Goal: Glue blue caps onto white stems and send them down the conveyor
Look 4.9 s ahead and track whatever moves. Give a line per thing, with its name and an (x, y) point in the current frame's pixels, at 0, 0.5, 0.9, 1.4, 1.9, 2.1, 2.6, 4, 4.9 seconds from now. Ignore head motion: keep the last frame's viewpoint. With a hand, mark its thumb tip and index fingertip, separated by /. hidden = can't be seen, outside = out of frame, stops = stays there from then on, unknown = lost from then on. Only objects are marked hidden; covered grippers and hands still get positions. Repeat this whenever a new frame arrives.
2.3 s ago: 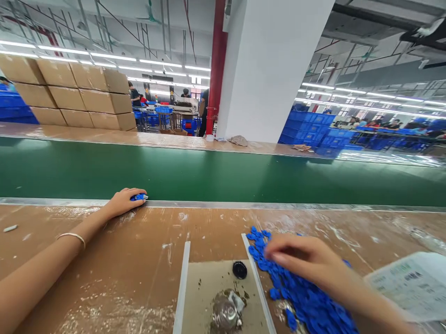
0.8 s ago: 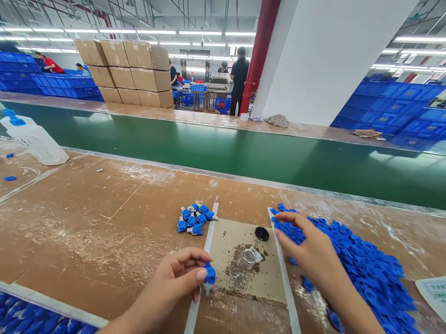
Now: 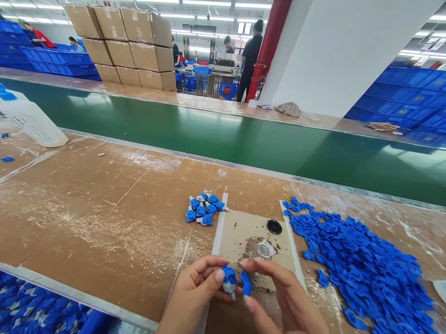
white stem with blue body: (229, 280) (225, 283) (223, 283) (173, 237) (142, 208) stops
blue plastic cap: (246, 283) (234, 283) (220, 279) hidden hidden hidden hidden hidden hidden
blue plastic cap: (323, 278) (323, 278) (323, 278) (323, 277) (310, 292) (311, 288) (312, 287) (239, 283) hidden
left hand: (226, 270)/(228, 266) (226, 275)/(230, 271) (231, 285)/(224, 272) (162, 227)/(163, 214) (207, 224)/(209, 224) (202, 230)/(206, 234) (231, 287)/(234, 272) (233, 285)/(230, 265) (165, 217)/(167, 211)
right hand: (254, 293)/(254, 264) (240, 294)/(245, 268) (274, 290)/(271, 269) (321, 279)/(313, 268) (318, 285)/(304, 280) (318, 283)/(306, 278) (315, 290)/(308, 273) (247, 299)/(250, 269) unknown

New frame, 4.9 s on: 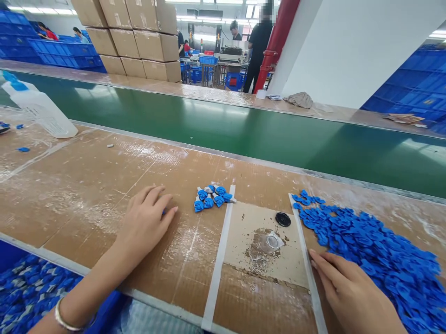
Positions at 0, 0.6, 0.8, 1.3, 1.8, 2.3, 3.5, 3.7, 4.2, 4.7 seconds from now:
white stem with blue body: (199, 205) (196, 216) (198, 225) (228, 272) (227, 268) (226, 265) (212, 266) (199, 251) hidden hidden
blue plastic cap: hidden (315, 284) (317, 285) (321, 288) (321, 285) (273, 243) (216, 266) (200, 251) hidden hidden
left hand: (172, 206)/(174, 201) (196, 215)/(202, 212) (198, 225)/(203, 224) (229, 272)/(230, 262) (229, 265)/(229, 256) (229, 265)/(228, 253) (228, 277)/(222, 256) (205, 255)/(204, 244) (187, 204)/(193, 202) (205, 207)/(210, 216)

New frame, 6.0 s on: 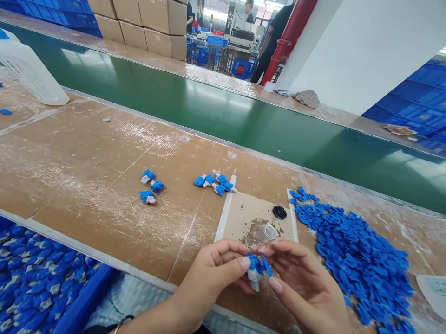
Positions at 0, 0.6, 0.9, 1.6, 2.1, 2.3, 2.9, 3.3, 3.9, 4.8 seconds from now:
white stem with blue body: (254, 270) (224, 246) (182, 203) (173, 187) (167, 176) stops
white stem with blue body: (200, 182) (200, 182) (200, 182) (200, 182) (197, 200) (199, 209) (231, 258) (246, 258) (251, 261) hidden
blue plastic cap: (266, 265) (222, 244) hidden hidden hidden hidden hidden hidden hidden hidden
blue plastic cap: hidden hidden hidden hidden hidden (298, 225) (274, 234) (274, 248) (256, 263) hidden
left hand: (256, 259)/(255, 257) (230, 255)/(224, 243) (183, 208)/(184, 199) (196, 182)/(202, 180) (192, 202)/(192, 204) (195, 210)/(195, 212) (235, 261)/(238, 257) (247, 252)/(250, 250) (258, 262)/(256, 254) unknown
right hand: (268, 275)/(275, 248) (283, 253)/(281, 236) (304, 210)/(299, 206) (299, 217)/(291, 218) (299, 224)/(293, 223) (298, 226)/(293, 223) (277, 239)/(271, 225) (274, 255)/(276, 233) (256, 271)/(259, 254) (323, 245)/(314, 241)

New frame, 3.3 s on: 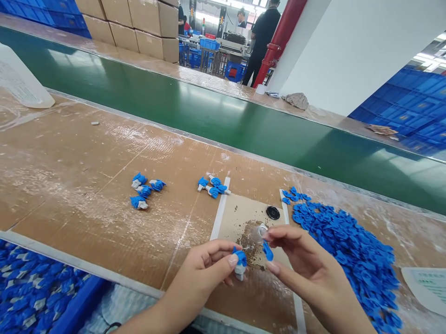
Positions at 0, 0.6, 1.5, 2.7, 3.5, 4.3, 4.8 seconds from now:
white stem with blue body: (240, 263) (244, 266) hidden (148, 199) stops
white stem with blue body: (213, 192) (213, 192) (213, 192) (214, 212) (215, 252) (244, 264) (200, 239)
blue plastic cap: (268, 250) (250, 267) hidden hidden hidden hidden hidden
blue plastic cap: hidden hidden hidden (308, 260) (264, 233) (255, 265) (199, 238)
left hand: (241, 257)/(244, 253) (252, 266)/(251, 257) unknown
right hand: (268, 258)/(269, 235) (250, 275)/(252, 258) (315, 245)/(307, 241) (316, 273)/(303, 264) (269, 239)/(267, 213) (257, 277)/(270, 240) (299, 277)/(298, 264)

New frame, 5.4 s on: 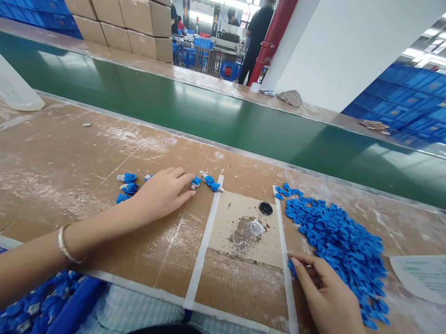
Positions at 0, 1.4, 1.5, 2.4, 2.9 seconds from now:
white stem with blue body: (196, 183) (221, 252) (220, 249) (221, 251) (192, 221)
blue plastic cap: (292, 268) (254, 228) (254, 230) (222, 250) hidden
left hand: (191, 190)/(194, 182) (223, 255)/(220, 242) (222, 253)/(220, 242) (235, 257)/(225, 246) (190, 230)/(200, 225)
right hand: (296, 260)/(293, 260) (259, 236)/(249, 218) (260, 240)/(253, 220) (234, 269)/(225, 249) (292, 213)/(284, 212)

